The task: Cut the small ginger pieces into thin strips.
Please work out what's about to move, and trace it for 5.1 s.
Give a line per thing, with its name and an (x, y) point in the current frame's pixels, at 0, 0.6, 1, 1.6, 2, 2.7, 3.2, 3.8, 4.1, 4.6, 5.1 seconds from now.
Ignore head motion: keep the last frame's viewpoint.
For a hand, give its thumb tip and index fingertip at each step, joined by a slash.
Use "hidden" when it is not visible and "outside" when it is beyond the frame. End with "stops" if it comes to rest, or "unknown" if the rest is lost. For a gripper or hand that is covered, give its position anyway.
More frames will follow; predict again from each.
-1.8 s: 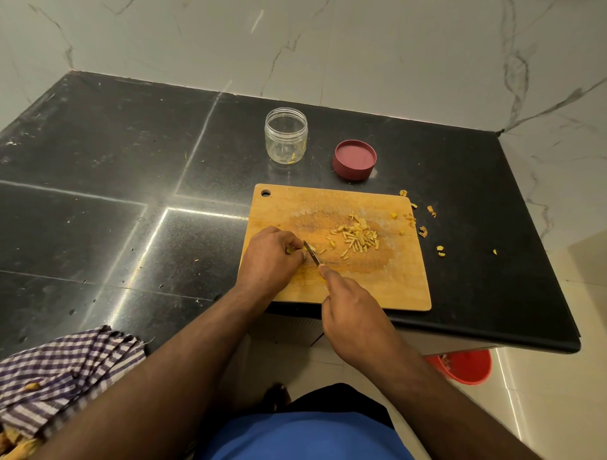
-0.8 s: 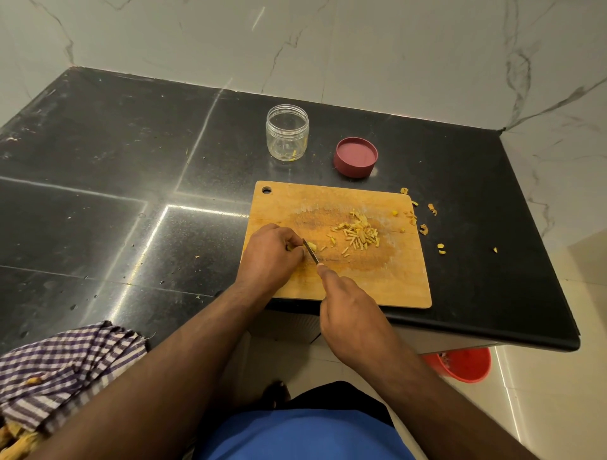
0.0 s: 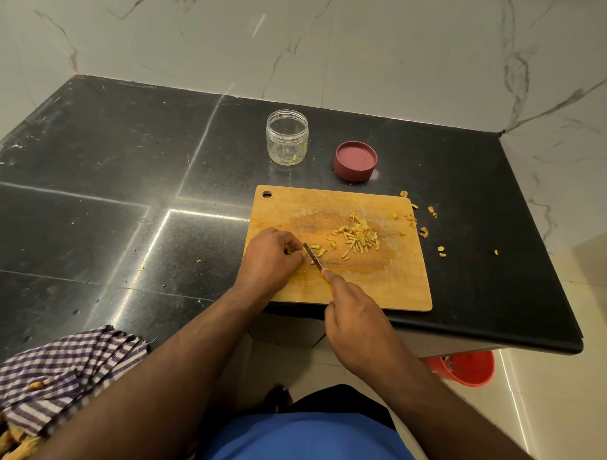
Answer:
yellow-handled knife: (322, 270) (333, 282) (322, 273) (334, 285) (323, 274) (337, 278) (319, 272) stops
right hand: (327, 294)/(322, 258) (337, 309)/(330, 270) (326, 296)/(321, 260) (337, 310)/(331, 272) (328, 298)/(322, 262) (340, 303)/(334, 268) (323, 295)/(317, 260) (325, 300)/(320, 263) (327, 310)/(320, 275) (327, 303)/(322, 267) (324, 305)/(317, 270)

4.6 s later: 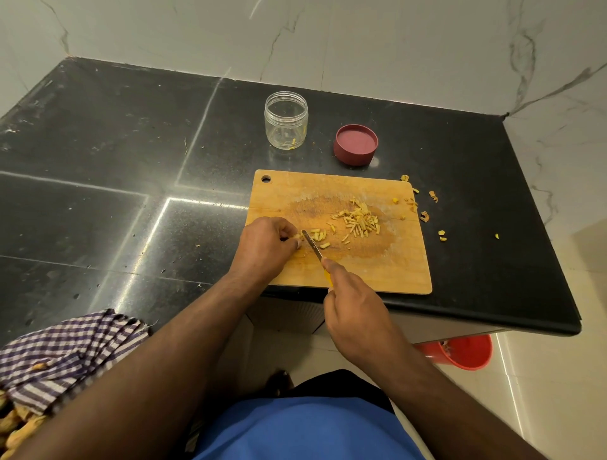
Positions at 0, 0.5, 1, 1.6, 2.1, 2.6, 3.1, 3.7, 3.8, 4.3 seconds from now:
right hand: (327, 285)/(322, 250) (324, 288)/(317, 253) (321, 281)/(315, 248) (332, 289)/(326, 254) (321, 279)/(312, 243) (330, 282)/(324, 246) (320, 273)/(314, 240) (319, 276)/(312, 243) (318, 279)/(310, 244) (339, 288)/(329, 259)

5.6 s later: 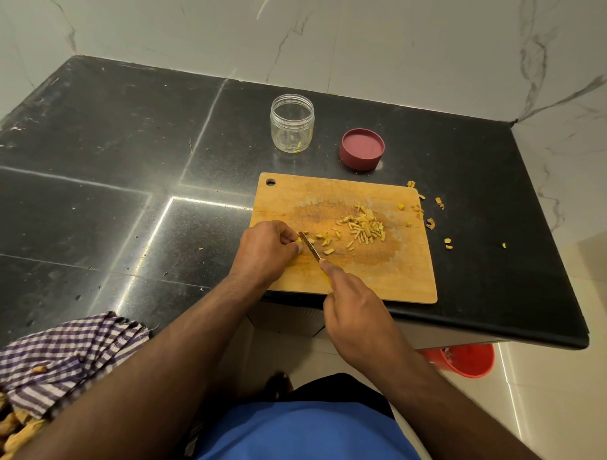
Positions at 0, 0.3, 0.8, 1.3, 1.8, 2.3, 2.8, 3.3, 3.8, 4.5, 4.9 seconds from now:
yellow-handled knife: (321, 262) (318, 262) (335, 261) (318, 261) (321, 270) (323, 262) (316, 259) (337, 264) (316, 264) (324, 275) (330, 260)
right hand: (328, 288)/(320, 253) (322, 284)/(314, 251) (342, 292)/(333, 260) (323, 287)/(315, 252) (328, 297)/(316, 266) (330, 288)/(320, 252) (324, 283)/(313, 251) (345, 292)/(332, 260) (323, 292)/(314, 256) (335, 301)/(322, 266) (334, 289)/(326, 251)

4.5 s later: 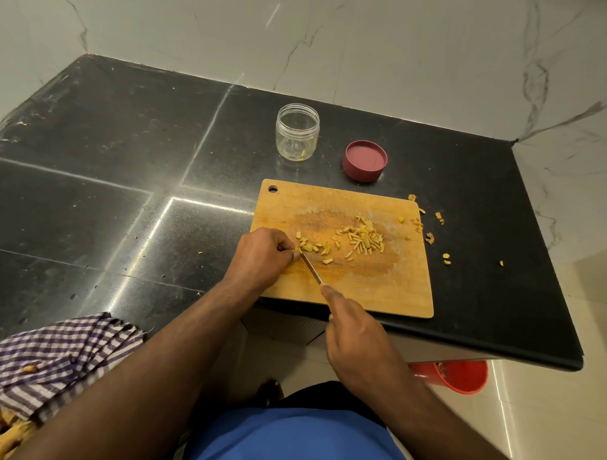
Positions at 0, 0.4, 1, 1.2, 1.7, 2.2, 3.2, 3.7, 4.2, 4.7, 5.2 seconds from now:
yellow-handled knife: (322, 285) (329, 271) (316, 274) (314, 270) (327, 272) (311, 273) (310, 275) (318, 265) (364, 290) (401, 277) (410, 243)
left hand: (296, 250)/(292, 248) (295, 249)/(292, 246) (294, 250)/(293, 248) (294, 250)/(293, 248) (294, 247)/(293, 245) (293, 248)/(294, 249) (278, 235)/(283, 225) (279, 235)/(283, 222) (286, 240)/(289, 224) (322, 232)/(328, 214) (338, 217)/(347, 205)
right hand: (333, 312)/(321, 277) (332, 300)/(326, 262) (324, 303)/(313, 266) (324, 295)/(313, 262) (334, 300)/(326, 266) (318, 299)/(310, 264) (319, 305)/(312, 269) (320, 297)/(314, 262) (373, 316)/(362, 282) (405, 306)/(397, 275) (410, 268)/(399, 241)

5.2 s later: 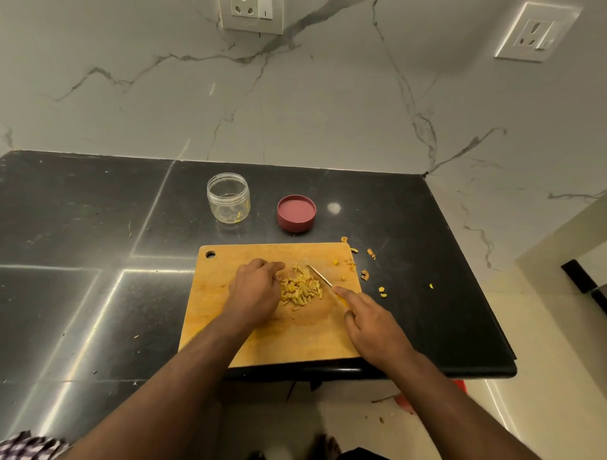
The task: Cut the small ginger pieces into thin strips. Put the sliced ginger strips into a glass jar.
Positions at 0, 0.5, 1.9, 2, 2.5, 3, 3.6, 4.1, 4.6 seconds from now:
yellow-handled knife: (335, 289) (357, 285) (370, 284) (370, 284) hidden hidden (343, 284) stops
clear glass jar: (229, 199) (229, 199) (229, 199) (229, 199) (229, 199) (229, 198) (239, 245) (235, 255) (240, 257)
left hand: (274, 273)/(283, 259) (284, 270)/(300, 261) (274, 280)/(274, 266) (273, 279)/(273, 265) (263, 263)/(265, 258) (220, 255)/(222, 252) (205, 233)/(243, 236) (201, 244)/(239, 250) (205, 244)/(239, 250)
right hand: (344, 311)/(331, 286) (357, 306)/(341, 285) (360, 306)/(357, 280) (360, 306)/(358, 282) (275, 235)/(271, 210) (234, 213)/(223, 199) (301, 248)/(292, 230) (286, 290)/(289, 267) (282, 290)/(278, 277)

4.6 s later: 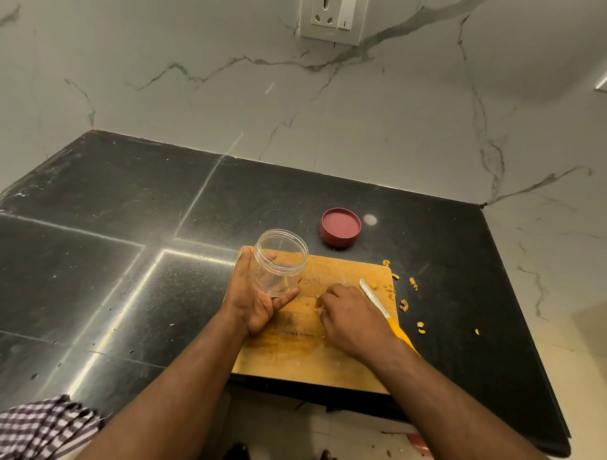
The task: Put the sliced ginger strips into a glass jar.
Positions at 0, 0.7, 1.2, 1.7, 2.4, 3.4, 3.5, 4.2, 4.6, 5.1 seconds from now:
clear glass jar: (279, 263) (285, 267) (297, 276) (283, 275) (284, 283) (283, 280) (282, 280) (285, 281) stops
bunch of ginger strips: (324, 309) (336, 267) (301, 279) (284, 280) (284, 288) (283, 286) (282, 286) (284, 286) (285, 287) (287, 291)
small bunch of ginger strips: hidden (332, 314) (332, 314) (332, 314) (316, 313) (327, 323) (331, 325) (335, 333) (358, 301) (288, 278)
left hand: (249, 247)/(280, 257) (257, 245)/(288, 254) (273, 248)/(306, 258) (263, 249)/(295, 259) (265, 255)/(299, 266) stops
right hand: (317, 307)/(314, 292) (332, 268)/(328, 259) (307, 248)/(295, 239) (348, 315)/(342, 303) (311, 311)/(306, 302) (322, 330)/(319, 315) (329, 330)/(322, 318) (335, 337)/(326, 327) (358, 300)/(351, 292) (297, 270)/(282, 262)

